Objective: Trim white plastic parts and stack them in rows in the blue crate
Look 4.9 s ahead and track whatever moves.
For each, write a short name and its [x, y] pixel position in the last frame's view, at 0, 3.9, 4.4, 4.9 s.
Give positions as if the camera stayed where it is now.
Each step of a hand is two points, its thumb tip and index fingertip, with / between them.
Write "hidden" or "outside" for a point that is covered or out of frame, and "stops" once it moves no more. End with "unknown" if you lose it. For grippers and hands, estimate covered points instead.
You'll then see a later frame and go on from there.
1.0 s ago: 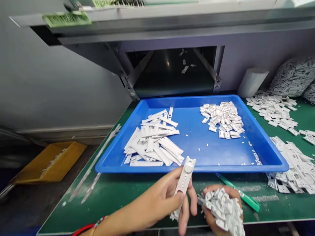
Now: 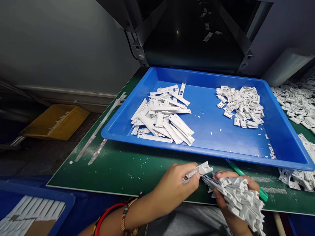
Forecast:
bundle of long white plastic parts: [239, 199] hidden hidden [201, 184]

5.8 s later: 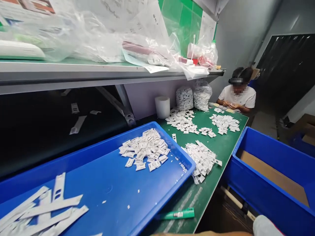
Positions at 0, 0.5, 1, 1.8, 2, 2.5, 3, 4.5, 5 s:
bundle of long white plastic parts: outside [144, 209] [210, 180] [239, 160] [258, 163] [254, 172] [245, 175] stops
long white plastic part: hidden hidden hidden [266, 109] [289, 117] [255, 149] [242, 149] stops

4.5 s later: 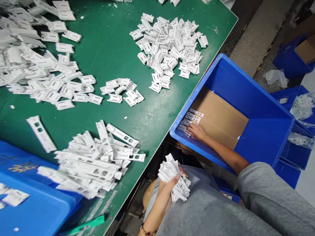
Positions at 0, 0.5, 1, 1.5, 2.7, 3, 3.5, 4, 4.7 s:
bundle of long white plastic parts: [174, 177] [173, 179] [174, 174] [175, 172] [174, 175] [174, 172] [178, 166] [180, 163] [183, 160]
long white plastic part: hidden hidden hidden [183, 171] [194, 112] stops
left hand: [179, 175]/[178, 165] [179, 176]/[177, 165] [178, 174]/[178, 160] [180, 171]/[179, 157] [179, 178]/[182, 163] [179, 174]/[181, 160] [189, 166]/[186, 158] [193, 164]/[187, 154] [189, 159]/[187, 149]
right hand: [188, 131]/[188, 130] [194, 122]/[193, 121] [190, 135]/[190, 132] [185, 174]/[188, 170] [196, 112]/[196, 106] [194, 117]/[194, 109] [184, 163]/[183, 155] [186, 165]/[185, 156] [197, 149]/[194, 148]

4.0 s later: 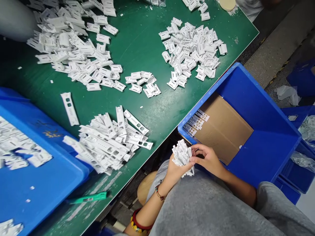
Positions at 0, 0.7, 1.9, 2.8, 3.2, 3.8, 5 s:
bundle of long white plastic parts: [183, 157] [186, 155] [180, 146] [178, 140] [182, 147] [184, 147] [166, 142]
long white plastic part: hidden [203, 154] [198, 142] [210, 112] [208, 108] [205, 110] hidden
left hand: [195, 161]/[190, 151] [192, 155]/[191, 146] [186, 142]/[181, 137] [187, 139]/[181, 133] [191, 145]/[186, 139] [193, 146]/[189, 137] [182, 130]/[173, 129]
right hand: [189, 160]/[189, 152] [201, 147]/[198, 146] [200, 139]/[201, 138] [210, 105]/[213, 106] [206, 106]/[207, 105] [202, 111]/[204, 112] [231, 111]/[226, 112]

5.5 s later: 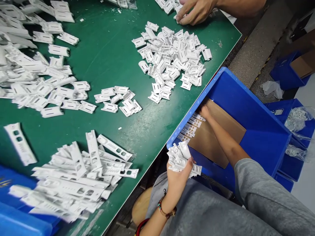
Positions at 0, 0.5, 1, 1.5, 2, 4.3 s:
bundle of long white plastic parts: [183, 159] [179, 156] [174, 158] [174, 157] [175, 157] [182, 157]
long white plastic part: hidden [196, 141] [203, 106] [202, 110] [200, 111] hidden
left hand: [192, 157]/[189, 157] [189, 150]/[183, 147] [184, 152]/[176, 149] [183, 152]/[177, 148] [184, 152]/[178, 150] [193, 158]/[192, 145]
right hand: [195, 106]/[198, 106] [198, 138]/[195, 138] [203, 105]/[202, 105] [202, 109]/[202, 106] [201, 110]/[200, 109] unknown

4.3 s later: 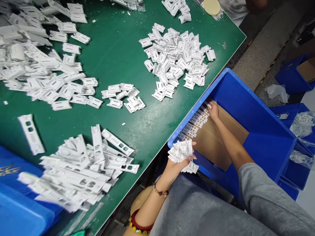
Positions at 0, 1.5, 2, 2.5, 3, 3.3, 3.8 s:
long white plastic part: hidden [212, 103] [205, 108] hidden hidden hidden hidden
long white plastic part: hidden hidden hidden hidden [197, 142] [223, 126] [207, 104]
left hand: [193, 156]/[193, 144] [199, 151]/[194, 143] [197, 153]/[193, 147] [196, 149]/[192, 142] [193, 146]/[188, 139] [191, 145]/[187, 142] [192, 145]/[187, 142]

